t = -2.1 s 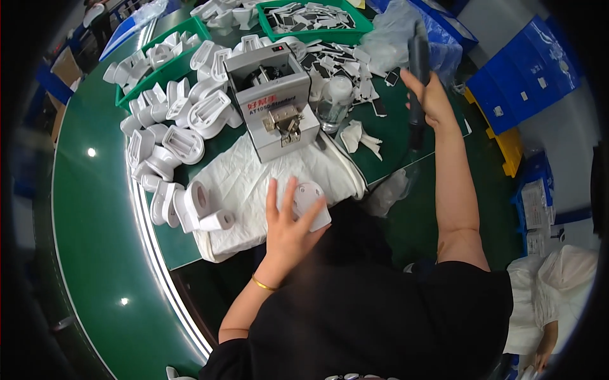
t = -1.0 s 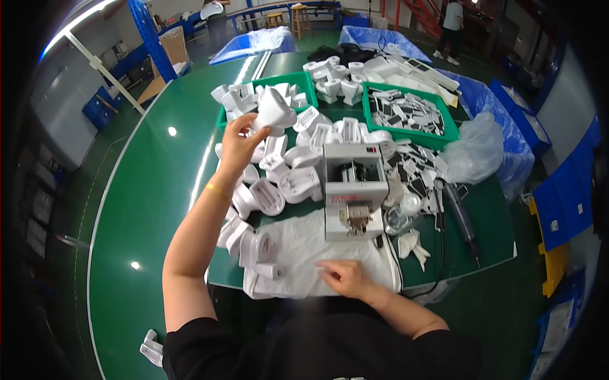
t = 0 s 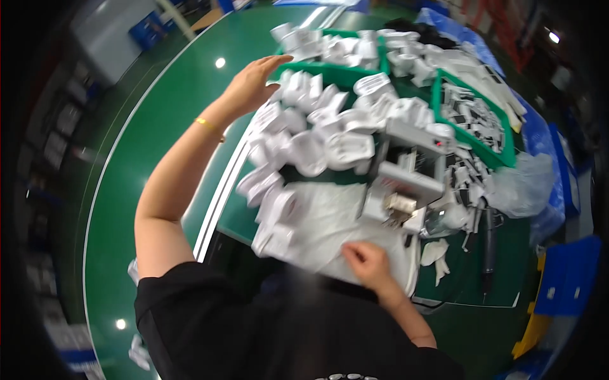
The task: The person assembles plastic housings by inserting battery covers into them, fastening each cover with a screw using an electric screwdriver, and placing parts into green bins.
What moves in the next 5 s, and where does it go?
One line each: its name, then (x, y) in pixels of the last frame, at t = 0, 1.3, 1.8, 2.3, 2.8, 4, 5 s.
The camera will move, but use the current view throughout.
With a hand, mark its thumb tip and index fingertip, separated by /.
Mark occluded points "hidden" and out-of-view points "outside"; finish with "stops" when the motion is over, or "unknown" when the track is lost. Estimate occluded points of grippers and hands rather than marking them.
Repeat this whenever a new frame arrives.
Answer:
white plastic housing: (134, 271) (375, 260) (360, 269) (352, 260) (357, 268) (364, 265) (349, 262)
white battery cover: hidden hidden hidden (481, 205) (414, 276) (364, 296) (360, 281)
left hand: (278, 86)/(292, 59) (354, 314)/(373, 258) (356, 306)/(375, 247) (354, 307)/(365, 235) (354, 310)/(372, 245) (360, 293)/(368, 245) (354, 299)/(374, 266)
right hand: (345, 251)/(347, 246) (392, 286)/(403, 253) (463, 221)/(463, 202) (477, 218)/(477, 213) (429, 272)/(439, 255) (369, 293)/(389, 255) (485, 237)/(499, 237)

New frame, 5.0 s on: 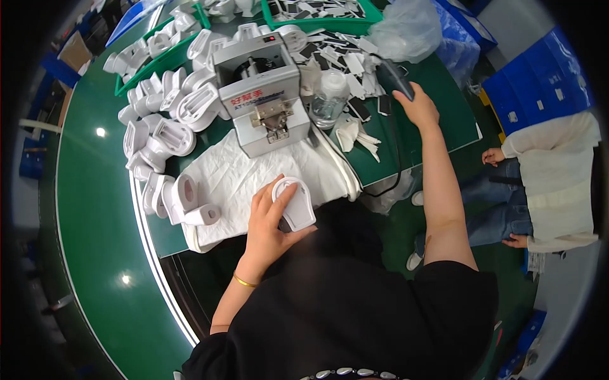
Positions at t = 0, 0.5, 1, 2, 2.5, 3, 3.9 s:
dark electric screwdriver: (407, 90) (368, 53) (277, 44) (283, 49) (335, 123) (342, 139) (339, 133)
left hand: (309, 230)/(295, 187) (310, 232)/(301, 200) (311, 230)/(303, 200) (312, 230)/(301, 199) stops
right hand: (397, 92)/(412, 85) (336, 56)/(349, 7) (250, 50)/(256, 25) (252, 57)/(248, 36) (273, 149)/(275, 92) (268, 175)/(272, 118) (258, 182)/(253, 140)

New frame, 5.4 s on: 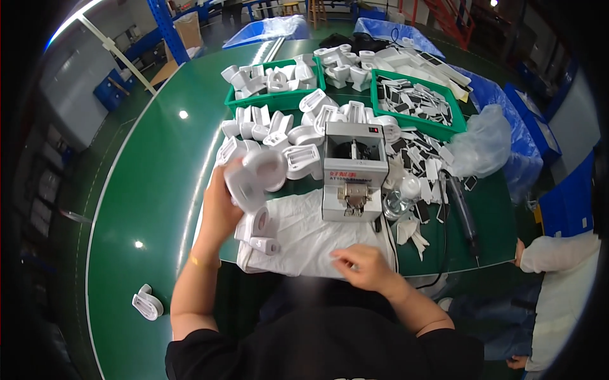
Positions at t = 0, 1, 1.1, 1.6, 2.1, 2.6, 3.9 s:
white plastic housing: (147, 303) (147, 303) (147, 303) (146, 297) (286, 298) (358, 282) (346, 282)
left hand: (255, 193)/(242, 169) (242, 128)/(240, 120) (223, 173)/(221, 159) (163, 301)/(145, 275) (285, 276)/(285, 256) (350, 305)/(350, 240) (351, 304)/(340, 241)
right hand: (340, 260)/(339, 253) (326, 259)/(326, 253) (329, 254)/(328, 249) (319, 262)/(317, 258) (297, 286)/(309, 245) (363, 278)/(359, 266) (355, 281)/(359, 265)

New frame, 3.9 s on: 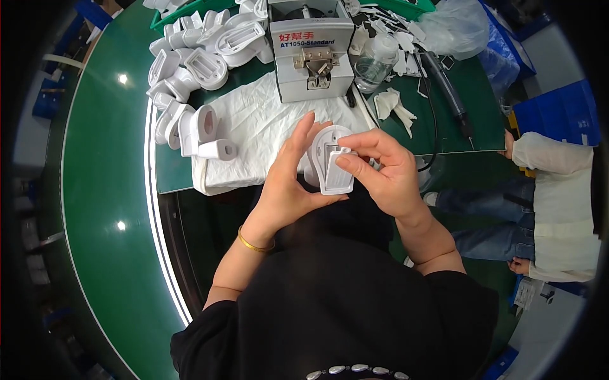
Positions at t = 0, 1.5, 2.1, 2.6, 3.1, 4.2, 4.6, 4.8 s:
dark electric screwdriver: (448, 94) (445, 83) (471, 49) outside (404, 55) (379, 68) (469, 86) (454, 83)
white plastic housing: (332, 160) (323, 161) (320, 158) (323, 159) (323, 159) (324, 160) (313, 150) (303, 154)
white battery cover: (338, 170) (327, 169) (326, 169) (329, 170) (330, 171) (331, 171) (319, 163) hidden
left hand: (343, 197)/(311, 112) (335, 194)/(321, 134) (335, 189)/(336, 153) (336, 189)/(339, 152) (337, 187)/(338, 151) (336, 190)/(339, 154) (305, 188)/(331, 176) (280, 179)/(299, 164)
right hand: (341, 162)/(343, 140) (434, 79)/(450, 63) (438, 32)/(460, 11) (293, 2)/outside (325, 85)/(336, 33) (311, 108)/(318, 59) (456, 68)/(466, 73) (443, 91)/(462, 86)

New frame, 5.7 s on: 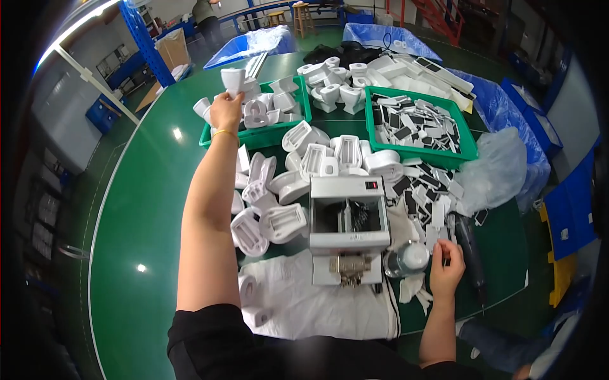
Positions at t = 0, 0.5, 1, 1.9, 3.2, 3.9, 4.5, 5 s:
white plastic housing: (239, 85) (268, 81) hidden hidden hidden hidden hidden hidden
white plastic housing: (250, 300) (250, 300) (250, 300) (328, 315) (336, 325) (340, 339) (338, 342) (340, 344)
white battery cover: hidden hidden hidden hidden (442, 232) (382, 323) (339, 355) (337, 359)
left hand: (242, 93)/(232, 95) (267, 85)/(261, 86) (225, 211)/(222, 197) (297, 302)/(330, 304) (342, 352)/(320, 297) (345, 359)/(324, 314) (345, 360)/(325, 316) (339, 364)/(319, 313)
right hand: (439, 245)/(441, 241) (436, 252)/(438, 249) (455, 250)/(456, 243) (329, 347)/(341, 307) (443, 238)/(446, 228) (387, 333)/(390, 325) (342, 350)/(340, 341) (343, 352)/(352, 313)

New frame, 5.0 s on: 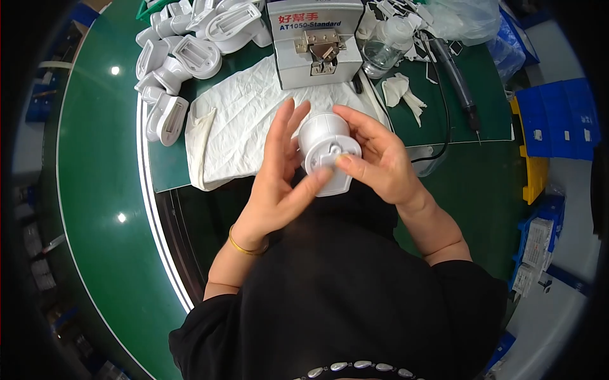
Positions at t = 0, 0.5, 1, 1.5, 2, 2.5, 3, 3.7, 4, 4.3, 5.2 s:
dark electric screwdriver: (457, 80) (457, 80) (454, 69) outside outside (426, 36) (414, 52) (389, 46) (393, 58) (400, 40) (474, 63)
white battery cover: (333, 175) (339, 163) (327, 158) stops
left hand: (337, 180)/(294, 100) (351, 191)/(310, 101) (336, 181)/(315, 117) (337, 184)/(337, 143) (339, 183)/(337, 143) (338, 181)/(336, 140) (339, 182)/(336, 140) (340, 182)/(334, 140) (340, 182)/(335, 142) (338, 180)/(333, 139) (338, 179)/(333, 137)
right hand: (339, 160)/(335, 110) (345, 146)/(341, 105) (445, 65)/(461, 64) outside outside (353, 56)/(362, 1) (328, 81)/(334, 61) (315, 80)/(321, 51) (304, 96)/(313, 58) (298, 97)/(300, 37) (466, 40)/(455, 15)

